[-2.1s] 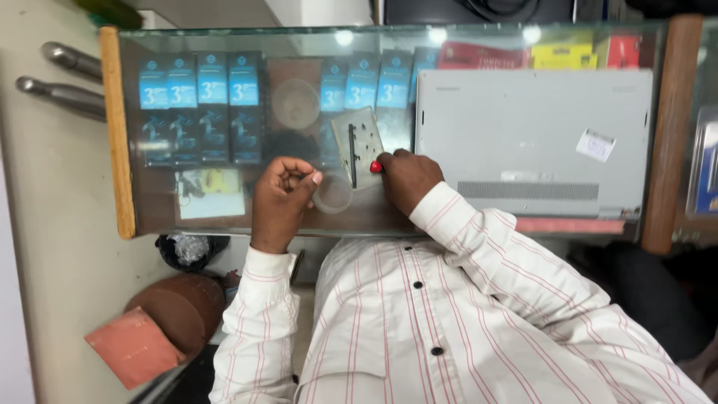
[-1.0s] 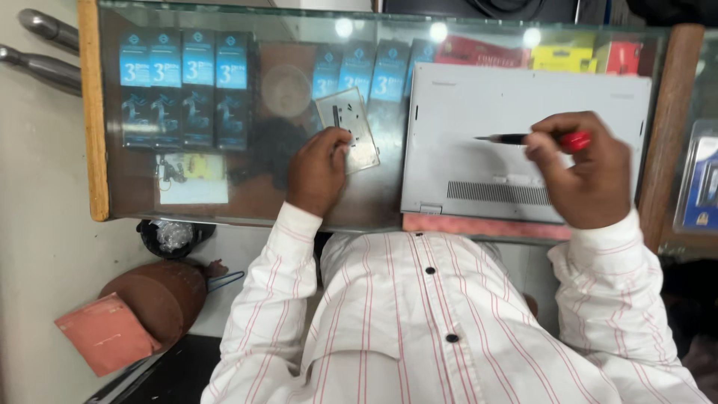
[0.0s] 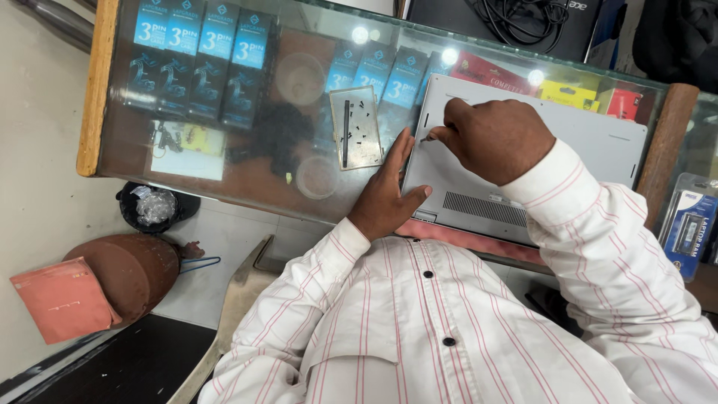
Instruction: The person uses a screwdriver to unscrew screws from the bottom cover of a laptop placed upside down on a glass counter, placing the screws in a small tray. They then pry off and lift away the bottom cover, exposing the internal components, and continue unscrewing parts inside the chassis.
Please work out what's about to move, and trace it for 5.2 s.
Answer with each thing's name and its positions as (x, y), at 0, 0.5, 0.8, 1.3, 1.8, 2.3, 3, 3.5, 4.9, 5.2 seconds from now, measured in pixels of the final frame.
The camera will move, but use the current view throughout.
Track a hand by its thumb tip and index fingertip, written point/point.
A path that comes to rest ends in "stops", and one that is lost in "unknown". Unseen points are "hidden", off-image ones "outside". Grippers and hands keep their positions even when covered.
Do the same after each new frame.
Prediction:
black screwdriver with red cap: (434, 136) (422, 136) (432, 137) (433, 133) (435, 132) (440, 131) (430, 136) (420, 144) hidden hidden
left hand: (428, 192)/(403, 128) (421, 192)/(405, 126) (422, 190)/(407, 131) (419, 191)/(409, 135) (420, 191)/(409, 135) (417, 186)/(410, 133) (411, 168)/(409, 134) (376, 155)/(375, 147) (388, 216)/(396, 174) (387, 219)/(396, 176)
right hand: (440, 137)/(461, 127) (438, 139)/(427, 126) (446, 139)/(434, 125) (442, 138)/(432, 120) (443, 134)/(431, 114) (441, 138)/(447, 116) (440, 141)/(440, 122) (430, 151)/(425, 139) (409, 231)/(416, 207) (405, 231)/(416, 204)

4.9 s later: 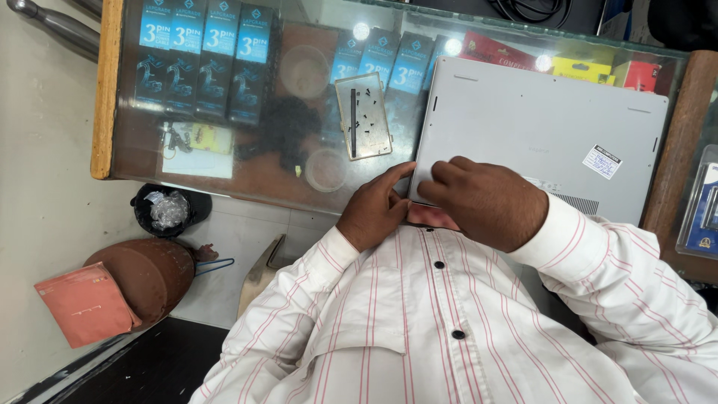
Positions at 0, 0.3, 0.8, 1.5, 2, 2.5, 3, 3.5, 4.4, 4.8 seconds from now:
left hand: (406, 205)/(413, 163) (406, 208)/(413, 164) (411, 205)/(411, 172) (407, 208)/(411, 180) (411, 209)/(414, 183) (413, 212)/(416, 182) (402, 216)/(405, 193) (397, 226)/(408, 199) (395, 218)/(404, 199) (393, 213)/(402, 200)
right hand: (430, 218)/(436, 194) (426, 218)/(436, 191) (420, 220)/(427, 182) (416, 227)/(420, 184) (428, 225)/(417, 182) (421, 229)/(409, 185) (433, 226)/(436, 199) (429, 229)/(425, 203) (433, 227)/(439, 200) (424, 228)/(441, 201)

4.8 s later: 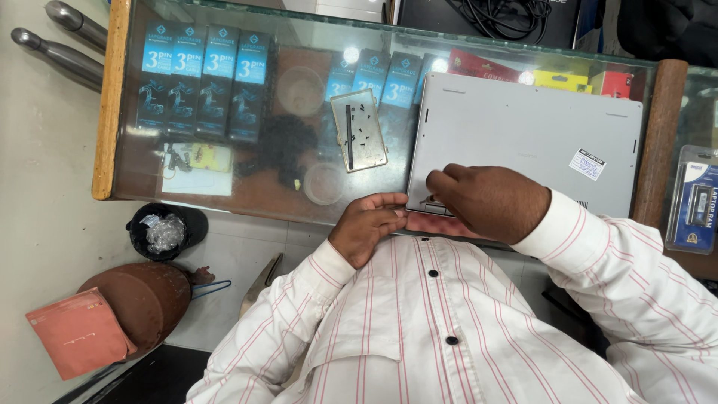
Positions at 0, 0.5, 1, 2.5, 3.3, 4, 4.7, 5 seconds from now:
black screwdriver with red cap: (430, 199) (441, 178) (472, 101) (443, 38) (441, 30) stops
left hand: (397, 212)/(405, 200) (405, 215)/(407, 197) (419, 192)/(411, 153) (438, 89)/(430, 48) (442, 54)/(441, 28) (447, 45)/(443, 30) (434, 84)/(430, 54) (435, 88)/(430, 54)
right hand: (429, 221)/(443, 195) (458, 197)/(445, 179) (471, 106)/(478, 93) (444, 30)/(457, 20) (442, 42)/(447, 29) (430, 25)/(444, 9) (448, 20)/(433, 8) (446, 30)/(435, 7)

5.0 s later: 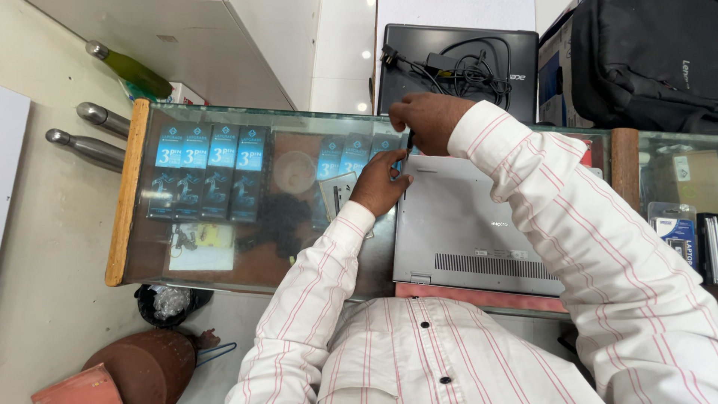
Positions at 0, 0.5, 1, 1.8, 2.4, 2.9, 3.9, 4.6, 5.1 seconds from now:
black screwdriver with red cap: (409, 138) (413, 137) (414, 137) (422, 135) (537, 150) (531, 150) (524, 151) stops
left hand: (411, 180)/(405, 151) (410, 181)/(406, 153) (412, 176)/(406, 155) (409, 167)/(407, 154) (399, 160)/(406, 153) (379, 173)/(375, 175) (358, 232)/(364, 235) (380, 237)/(380, 237) (390, 248)/(377, 247)
right hand: (412, 142)/(402, 124) (411, 144)/(404, 120) (413, 142)/(403, 122) (429, 133)/(420, 125) (540, 146)/(546, 137) (532, 139)/(549, 140) (527, 146)/(524, 130) (532, 143)/(532, 136) (535, 147)/(537, 142)

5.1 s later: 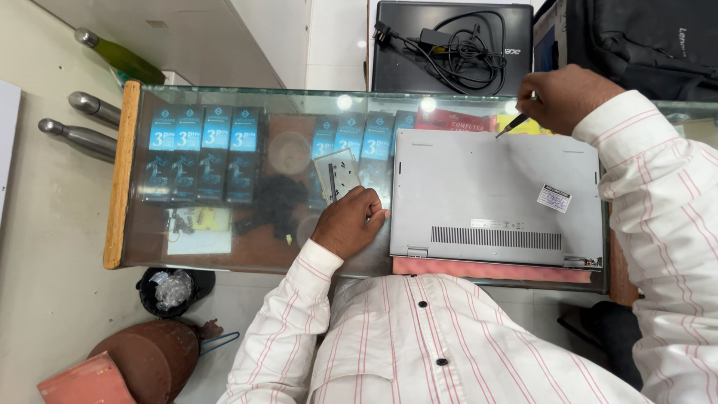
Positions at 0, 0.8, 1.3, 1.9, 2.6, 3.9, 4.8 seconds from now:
black screwdriver with red cap: (519, 119) (518, 117) (520, 121) (517, 118) (414, 160) (653, 132) (631, 122)
left hand: (385, 215)/(373, 214) (387, 217)/(374, 209) (398, 207)/(392, 190) (393, 204)/(388, 185) (382, 187)/(376, 183) (408, 220)/(398, 180) (419, 217)/(399, 173)
right hand: (529, 108)/(531, 104) (527, 113)/(521, 106) (532, 117)/(525, 110) (529, 117)/(523, 109) (429, 165)/(424, 155) (653, 128)/(667, 126) (635, 116)/(639, 104)

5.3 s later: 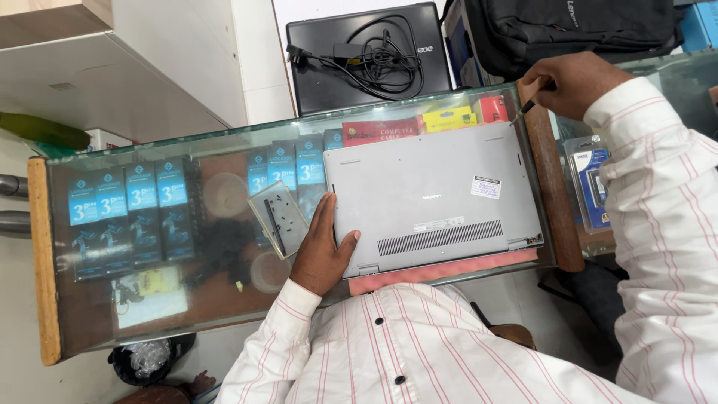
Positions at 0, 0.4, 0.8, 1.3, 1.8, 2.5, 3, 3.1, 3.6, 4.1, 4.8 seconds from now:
black screwdriver with red cap: (531, 102) (531, 104) (531, 102) (533, 103) (532, 105) (538, 104) (533, 104) (535, 106) (532, 106) (541, 85) (519, 117)
right hand: (531, 93)/(529, 74) (530, 93)/(537, 76) (534, 95)/(536, 76) (534, 94)/(541, 76) (535, 97)/(535, 80) (539, 90)/(543, 81) (539, 102)/(538, 87) (538, 97)/(546, 87) (537, 99)/(538, 89) (547, 86)/(551, 79) (505, 124)/(514, 115)

